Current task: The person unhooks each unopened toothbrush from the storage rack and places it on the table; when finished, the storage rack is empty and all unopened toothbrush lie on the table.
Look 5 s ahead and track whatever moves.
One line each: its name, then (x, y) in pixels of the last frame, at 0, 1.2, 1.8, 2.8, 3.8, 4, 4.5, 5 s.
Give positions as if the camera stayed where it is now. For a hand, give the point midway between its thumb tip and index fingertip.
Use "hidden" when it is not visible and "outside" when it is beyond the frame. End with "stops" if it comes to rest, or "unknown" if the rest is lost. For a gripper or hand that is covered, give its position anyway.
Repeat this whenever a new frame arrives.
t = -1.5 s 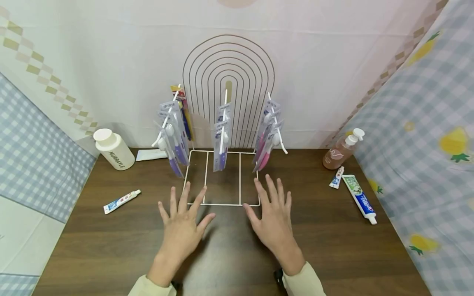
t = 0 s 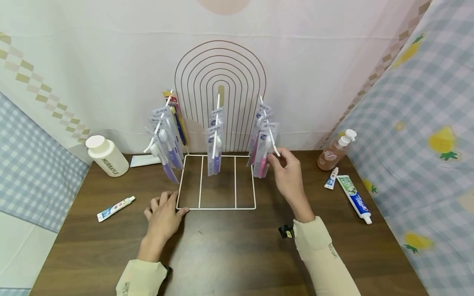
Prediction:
packaged pink toothbrush: (263, 153) (268, 182) stops
packaged pink toothbrush: (256, 141) (256, 141) (256, 141) (257, 142) (258, 143) (264, 142) (280, 160) (282, 180)
right hand: (270, 155) (270, 176) (270, 176) (268, 144) (266, 143) (272, 142) (287, 153) (285, 168)

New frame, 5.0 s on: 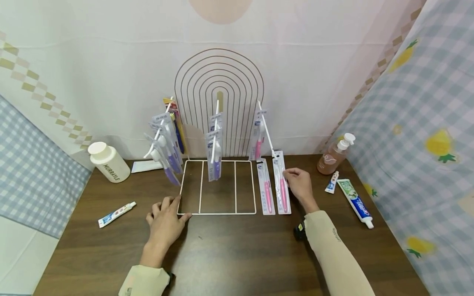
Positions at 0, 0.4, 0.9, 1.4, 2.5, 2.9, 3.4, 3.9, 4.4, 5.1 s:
packaged pink toothbrush: (257, 136) (257, 136) (257, 136) (257, 136) (257, 136) (258, 137) (269, 138) (288, 165) (292, 182) (289, 185)
right hand: (285, 171) (284, 174) (283, 175) (282, 176) (270, 149) (261, 140) (272, 140) (291, 159) (293, 172) (292, 175)

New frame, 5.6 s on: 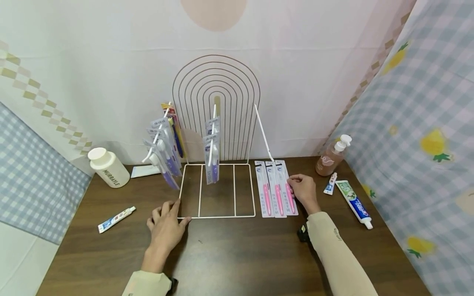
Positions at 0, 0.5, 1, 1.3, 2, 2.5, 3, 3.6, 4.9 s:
packaged purple toothbrush: (213, 160) (213, 160) (213, 160) (213, 161) (219, 156) (233, 167) (273, 172) (299, 181) (297, 188)
right hand: (291, 178) (288, 173) (245, 164) (223, 159) (224, 158) (238, 164) (277, 163) (301, 169) (300, 178)

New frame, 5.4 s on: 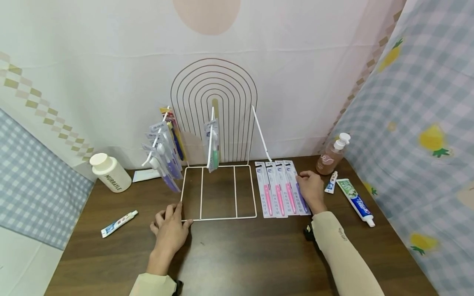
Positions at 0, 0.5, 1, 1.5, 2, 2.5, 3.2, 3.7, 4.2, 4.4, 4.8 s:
packaged green toothbrush: (213, 147) (213, 147) (209, 148) (225, 150) (260, 171) (306, 177) (308, 188) (306, 184) (293, 193) stops
right hand: (300, 174) (236, 155) (216, 152) (231, 152) (264, 165) (307, 168) (308, 179) (311, 182) (294, 179) (262, 195) (250, 204)

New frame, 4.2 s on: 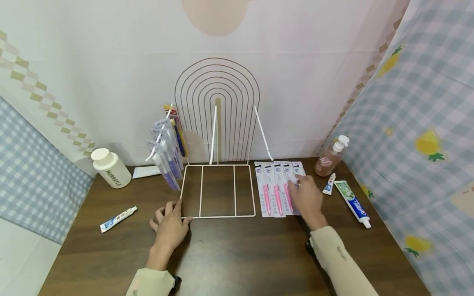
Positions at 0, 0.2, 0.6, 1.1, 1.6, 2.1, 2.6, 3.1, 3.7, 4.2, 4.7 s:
packaged purple toothbrush: (165, 169) (165, 169) (165, 169) (165, 169) (165, 168) (171, 173) (185, 211) (170, 219) (166, 216) stops
left hand: (188, 208) (188, 207) (184, 205) (161, 176) (163, 171) (170, 175) (186, 205) (172, 210) (167, 206) (160, 183) (167, 159)
right hand: (293, 180) (261, 195) (250, 203) stops

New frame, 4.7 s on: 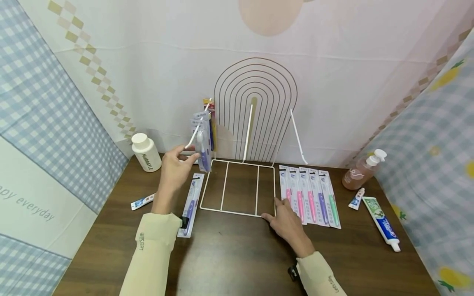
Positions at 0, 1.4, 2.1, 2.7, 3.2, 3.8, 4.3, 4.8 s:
packaged purple toothbrush: (203, 148) (215, 167) (190, 199) (182, 201) (182, 202) (183, 203) (183, 204) (184, 199)
left hand: (198, 151) (211, 169) (189, 195) (181, 197) (182, 197) (182, 199) (182, 198) (194, 158)

